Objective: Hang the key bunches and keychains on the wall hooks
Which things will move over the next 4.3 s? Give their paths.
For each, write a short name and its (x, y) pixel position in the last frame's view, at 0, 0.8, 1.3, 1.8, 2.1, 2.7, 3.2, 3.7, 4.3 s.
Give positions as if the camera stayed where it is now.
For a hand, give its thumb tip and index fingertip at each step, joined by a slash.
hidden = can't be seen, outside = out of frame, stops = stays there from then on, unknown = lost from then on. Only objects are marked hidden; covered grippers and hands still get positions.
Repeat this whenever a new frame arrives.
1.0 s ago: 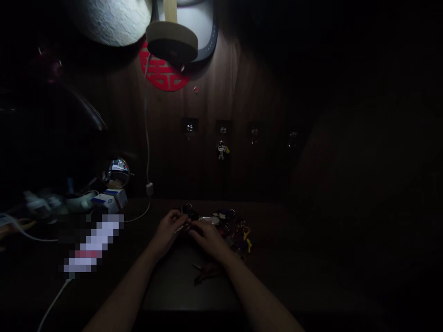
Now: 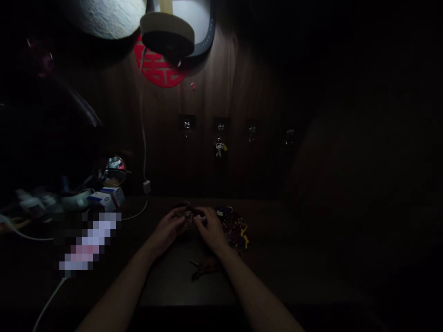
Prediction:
small bunch of silver keys: (190, 218) (189, 223) (194, 222) (190, 220) (203, 214) (222, 152) (215, 149) stops
left hand: (186, 218)/(186, 209) (187, 216)/(189, 216) (190, 222)/(192, 221) (187, 217)/(189, 217) (176, 210)/(178, 207) (179, 212)/(181, 211) (180, 212)/(183, 213) (177, 211)/(179, 210) (176, 213)/(178, 208)
right hand: (196, 218)/(194, 212) (195, 223)/(189, 222) (197, 219)/(195, 220) (193, 221)/(191, 223) (205, 207)/(205, 209) (224, 140)/(227, 142) (217, 140)/(219, 136) (214, 157)/(221, 142) (222, 196)/(222, 180)

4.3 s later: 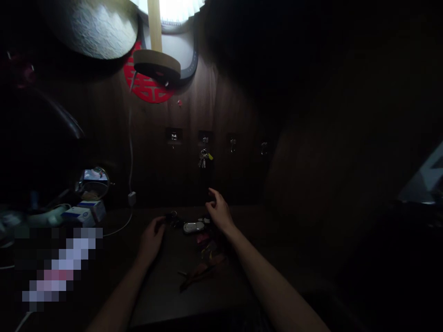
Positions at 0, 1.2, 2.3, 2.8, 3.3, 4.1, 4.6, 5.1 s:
small key ring with dark fob: hidden hidden hidden hidden hidden (218, 225) (211, 226) (208, 230)
silver car key with Mickey charm: (194, 227) (194, 227) (198, 227) (189, 226) (188, 228) stops
left hand: (164, 224)/(165, 218) (171, 228)/(172, 225) (186, 237)/(194, 225) (187, 236)/(187, 228) (187, 226)/(185, 232) (206, 229)/(209, 223) (205, 227)/(205, 226) (205, 225)/(205, 221)
right hand: (208, 203)/(208, 188) (212, 223)/(208, 217) (226, 221)/(221, 223) (230, 220)/(225, 224) (228, 225)/(223, 215) (227, 214)/(226, 216) (224, 218)/(222, 220) (215, 225)/(211, 223)

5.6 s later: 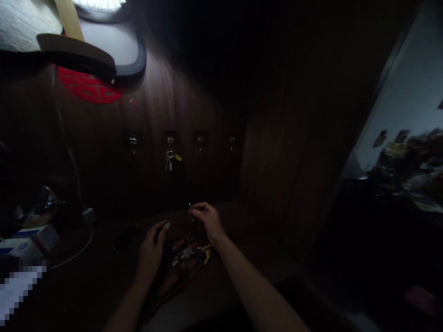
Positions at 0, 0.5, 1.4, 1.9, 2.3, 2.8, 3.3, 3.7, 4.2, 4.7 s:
small key ring with dark fob: (192, 217) (206, 160) (201, 158) stops
blue key fob: hidden hidden hidden (215, 223) (221, 214) (211, 206) (186, 216) (173, 222) (171, 235) (182, 223)
left hand: (165, 229)/(168, 223) (163, 228)/(166, 225) (164, 230)/(168, 227) (177, 239)/(181, 238) (170, 236)/(174, 235) (170, 235)/(174, 230) (175, 237)/(179, 231) (171, 234)/(174, 233) (169, 233)/(171, 233) (166, 231)/(170, 230)
right hand: (192, 210)/(194, 206) (205, 152)/(208, 152) (208, 192)/(206, 190) (214, 227)/(212, 223) (218, 214)/(221, 215) (213, 207)/(214, 207) (186, 218)/(189, 218) (176, 224)/(180, 221) (172, 233)/(173, 230) (185, 211)/(187, 213)

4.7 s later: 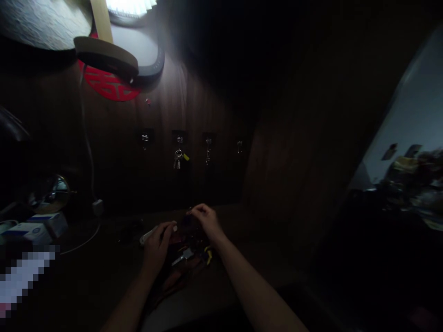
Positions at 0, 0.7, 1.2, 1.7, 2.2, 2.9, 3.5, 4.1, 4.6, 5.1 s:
blue key fob: (189, 220) (210, 159) stops
keychain with red tag: (185, 238) (185, 238) (185, 238) (185, 238) (185, 238) (185, 238) (185, 233) (191, 227) (209, 193) (211, 181)
silver car key with Mickey charm: (147, 237) (147, 237) (147, 237) (146, 237) (138, 233) (135, 231) stops
left hand: (172, 227)/(176, 226) (173, 226)/(176, 227) (174, 226)/(177, 227) (168, 225)/(170, 223) (158, 231)/(160, 223) (178, 231)/(180, 223) (179, 230)/(183, 233) (180, 228)/(182, 234) stops
right hand: (191, 209)/(193, 212) (211, 152)/(213, 150) (208, 165)/(209, 162) (204, 214)/(201, 214) (202, 224)/(197, 228) (205, 220)/(200, 215) (193, 231)/(187, 224) (193, 215)/(195, 218) (210, 178)/(211, 180) (214, 153)/(214, 156)

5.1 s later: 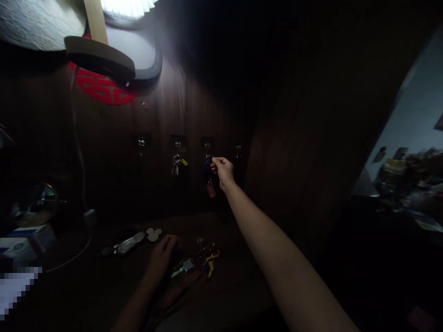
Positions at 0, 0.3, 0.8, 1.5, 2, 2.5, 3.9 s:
dark key bunch with metal ring: (203, 251) (203, 251) (203, 251) (203, 251) (203, 251) (203, 251) (185, 246)
right hand: (213, 158)/(214, 161) (210, 156)/(211, 158) (209, 175)/(209, 177) (202, 180)/(208, 178) (205, 183)/(204, 180) (218, 183)/(211, 189) (191, 239)/(190, 239)

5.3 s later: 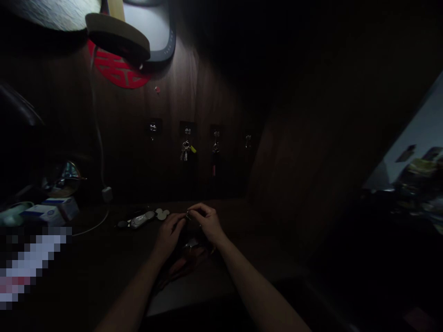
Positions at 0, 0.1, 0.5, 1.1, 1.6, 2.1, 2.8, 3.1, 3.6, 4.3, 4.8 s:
dark key bunch with metal ring: (188, 219) (187, 220) (185, 219) (190, 218) (190, 219) (216, 186) (215, 153) stops
left hand: (184, 220)/(189, 217) (185, 221)/(189, 220) (183, 219)/(183, 221) (180, 217)/(182, 220) (185, 221)/(187, 222) (182, 218)/(183, 214) (184, 219)/(186, 216) (184, 219)/(186, 217) (180, 217)/(181, 214) (186, 222)/(188, 219) (187, 270)/(184, 262)
right hand: (191, 211)/(188, 212) (189, 212)/(186, 212) (190, 213)/(186, 213) (193, 212)/(191, 215) (192, 209)/(191, 212) (216, 175)/(215, 177) (216, 145)/(217, 146) (216, 151)/(221, 150) (215, 195)/(216, 194) (212, 229)/(209, 230) (213, 227)/(210, 229)

